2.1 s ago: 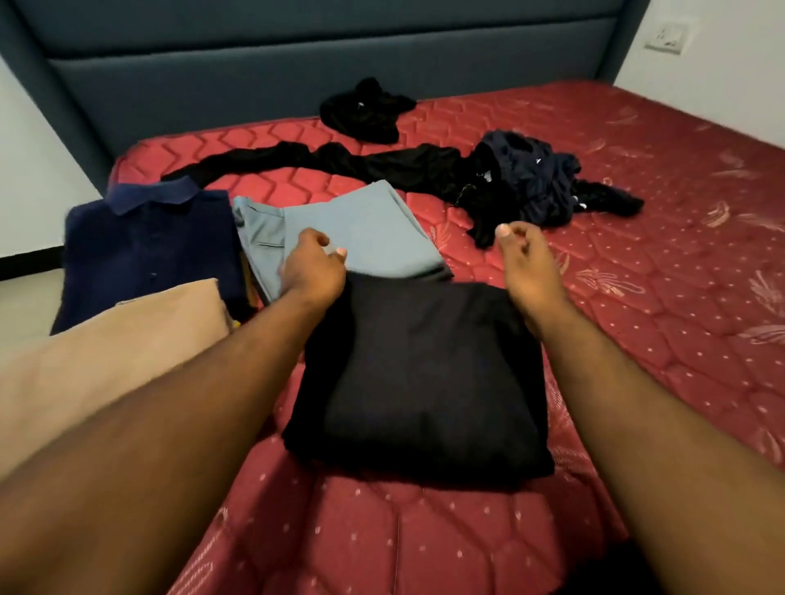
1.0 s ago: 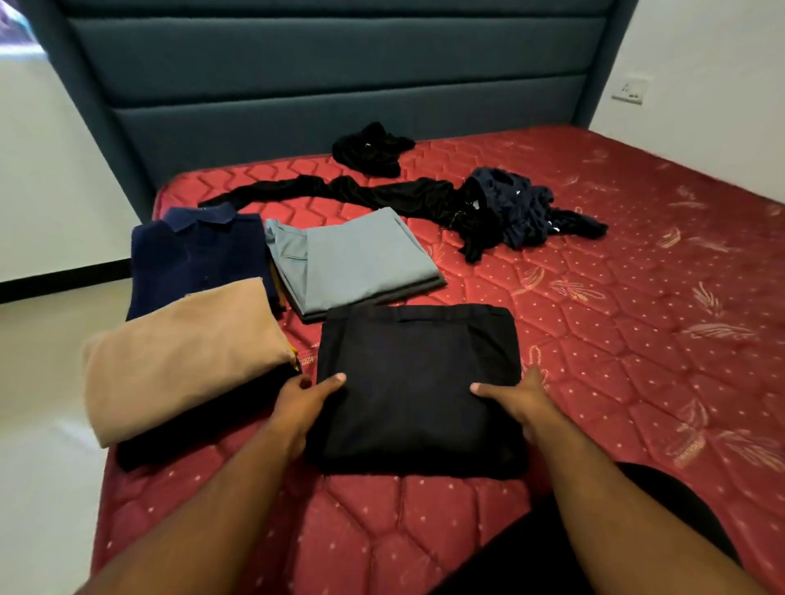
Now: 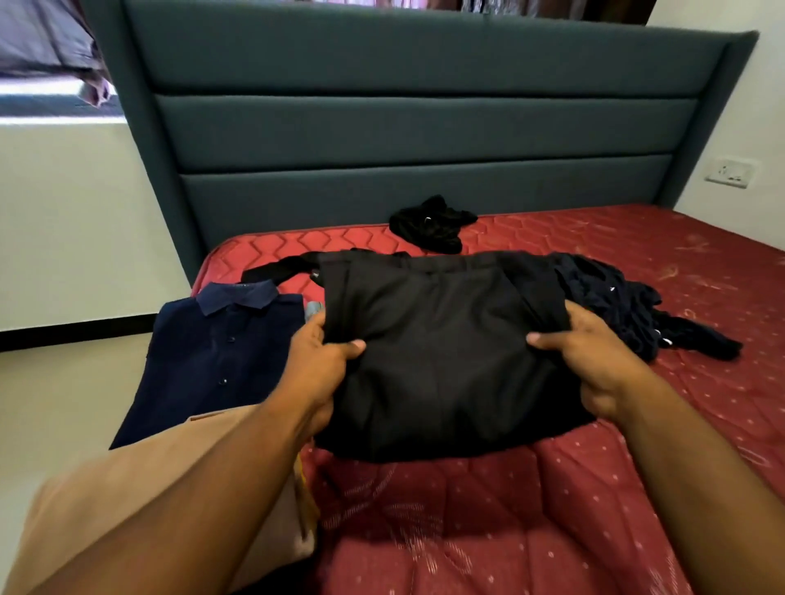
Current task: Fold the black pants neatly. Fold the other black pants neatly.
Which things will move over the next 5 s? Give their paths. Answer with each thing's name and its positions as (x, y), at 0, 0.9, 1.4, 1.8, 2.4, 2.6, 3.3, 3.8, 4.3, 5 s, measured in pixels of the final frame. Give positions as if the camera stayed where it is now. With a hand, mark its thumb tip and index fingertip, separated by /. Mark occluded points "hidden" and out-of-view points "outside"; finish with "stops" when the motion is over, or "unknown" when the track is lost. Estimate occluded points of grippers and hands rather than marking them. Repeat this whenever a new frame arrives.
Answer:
folded black trousers: (444, 353) (397, 363) (407, 373) (407, 373) (407, 373) (407, 373) (407, 373) (407, 373) (407, 373) hidden
black drawstring track pants: (294, 265) (294, 265) (294, 265) (554, 363) outside outside outside (395, 435) (402, 121) outside
left hand: (365, 348)/(363, 312) (446, 412)/(424, 372) (488, 378)/(474, 345) (507, 433)/(509, 391) outside outside outside (36, 279)/(14, 189) unknown
right hand: (525, 345)/(516, 309) (494, 425)/(487, 383) (552, 355)/(554, 322) (570, 476)/(570, 477) outside outside outside outside unknown

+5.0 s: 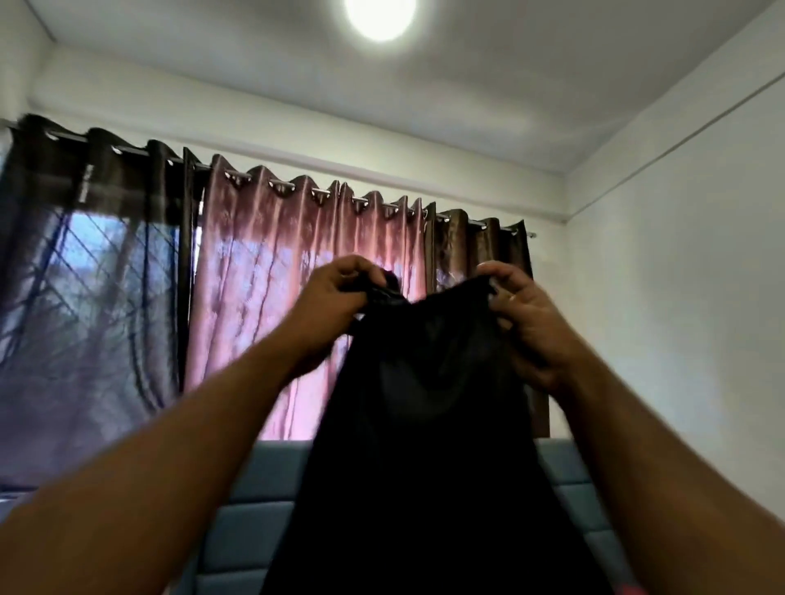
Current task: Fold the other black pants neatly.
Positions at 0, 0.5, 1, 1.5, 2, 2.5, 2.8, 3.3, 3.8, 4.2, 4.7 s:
black drawstring track pants: (429, 454) (413, 467) (409, 481) (450, 543) (443, 571) (471, 568) (453, 542) (479, 461) (478, 441) (485, 472) (508, 480)
left hand: (377, 307)/(384, 291) (403, 339)/(410, 304) (400, 349)/(413, 350) (395, 503)/(408, 445) (365, 406)/(386, 405) (350, 400)/(368, 438) (398, 394)/(387, 408) (435, 311)/(429, 296) (419, 254)/(393, 255) (449, 318)/(448, 319) (462, 338)/(462, 334)
right hand: (475, 303)/(477, 271) (425, 336)/(407, 331) (414, 349)/(396, 356) (437, 387)/(442, 391) (486, 382)/(485, 371) (482, 376)/(488, 381) (515, 360)/(525, 379) (524, 294)/(526, 299) (539, 224)/(537, 248) (542, 289)/(558, 322) (547, 315)/(556, 330)

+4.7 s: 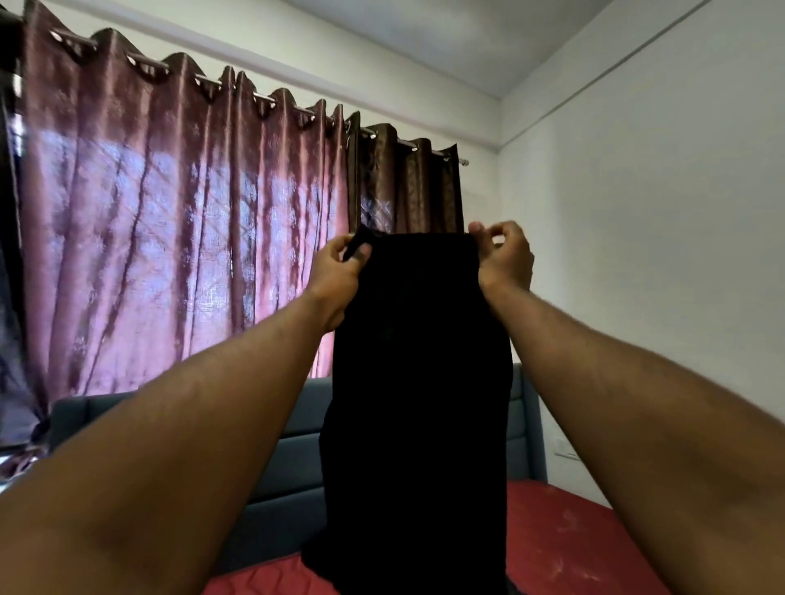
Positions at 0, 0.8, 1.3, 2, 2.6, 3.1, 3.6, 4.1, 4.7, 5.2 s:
black drawstring track pants: (420, 417) outside outside outside outside outside (427, 505) outside outside outside
right hand: (474, 217)/(484, 238) outside outside outside (453, 524)/(451, 541) (473, 556)/(476, 575) (512, 409)/(520, 396) outside outside outside

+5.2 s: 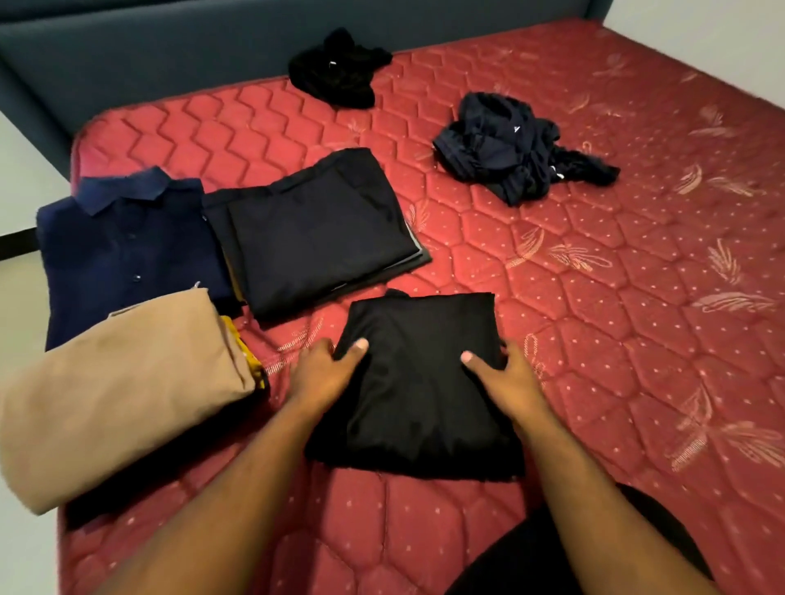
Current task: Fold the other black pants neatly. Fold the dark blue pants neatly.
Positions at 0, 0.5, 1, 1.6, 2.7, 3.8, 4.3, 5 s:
black drawstring track pants: (417, 386) (364, 403) (317, 471) stops
dark blue pants: (503, 147) (503, 147) (503, 147) (503, 147) (494, 365) (473, 170) (428, 270) (479, 237)
left hand: (367, 337)/(343, 355) (333, 423)/(296, 401) (376, 412)/(368, 366) (397, 218)/(384, 190) (369, 490)/(391, 502) outside (298, 272)/(211, 245) (459, 120)/outside
right hand: (458, 357)/(482, 344) (412, 358)/(422, 310) (407, 392)/(404, 349) (452, 188)/(455, 146) (367, 572)/(373, 530) (596, 169)/(605, 121) (458, 417)/(414, 325) (495, 107)/outside

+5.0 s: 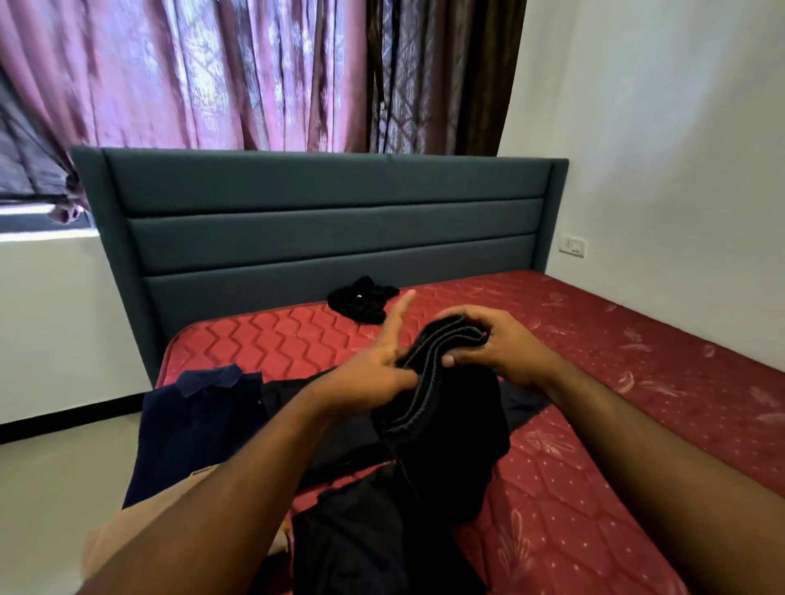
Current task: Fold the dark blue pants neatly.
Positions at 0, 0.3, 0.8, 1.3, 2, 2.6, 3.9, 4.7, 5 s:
dark blue pants: (448, 417) (445, 370) (500, 150) (514, 28) (457, 471) (438, 525) (432, 462) (354, 540) (370, 525)
left hand: (431, 369)/(420, 295) (390, 322)/(389, 299) outside outside (389, 532)/(386, 502) (374, 515)/(387, 516) (363, 363)/(373, 371) (292, 490)/(307, 503) (307, 420)/(345, 437)
right hand: (445, 364)/(436, 321) (463, 286)/(478, 263) outside outside (529, 523)/(525, 503) (485, 513)/(489, 521) (539, 367)/(535, 372) (380, 439)/(379, 417) (398, 479)/(398, 484)

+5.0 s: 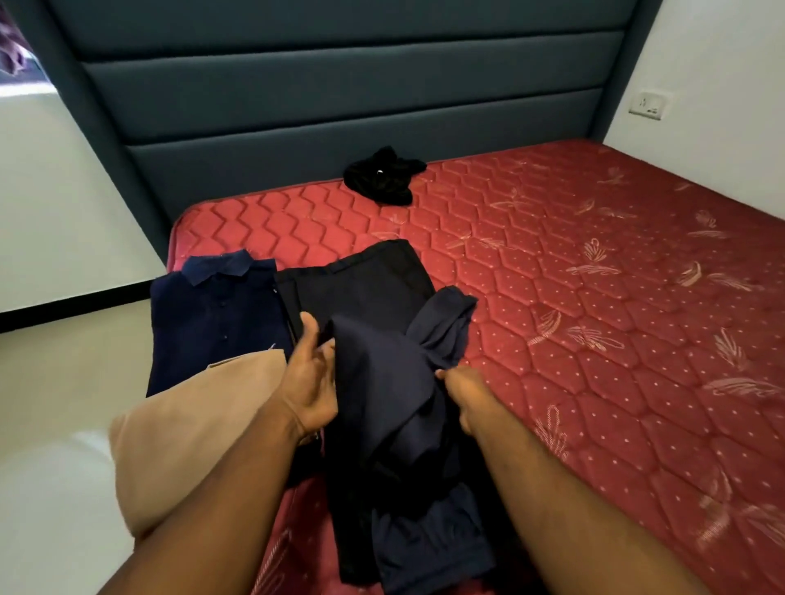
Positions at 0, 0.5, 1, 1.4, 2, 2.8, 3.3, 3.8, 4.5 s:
dark blue pants: (402, 423) (428, 371) (451, 312) (415, 306) (344, 448) (449, 361) (428, 366) (455, 296) (501, 320)
left hand: (327, 318)/(372, 336) (429, 245)/(436, 213) outside outside (303, 134)/(318, 162) (382, 118)/(379, 79) outside outside (443, 34)/(423, 29)
right hand: (431, 377)/(430, 381) (430, 272)/(415, 288) outside (560, 26)/(531, 6) (490, 251)/(472, 208) (611, 63)/(593, 28) (598, 127)/(575, 58) outside (721, 30)/outside

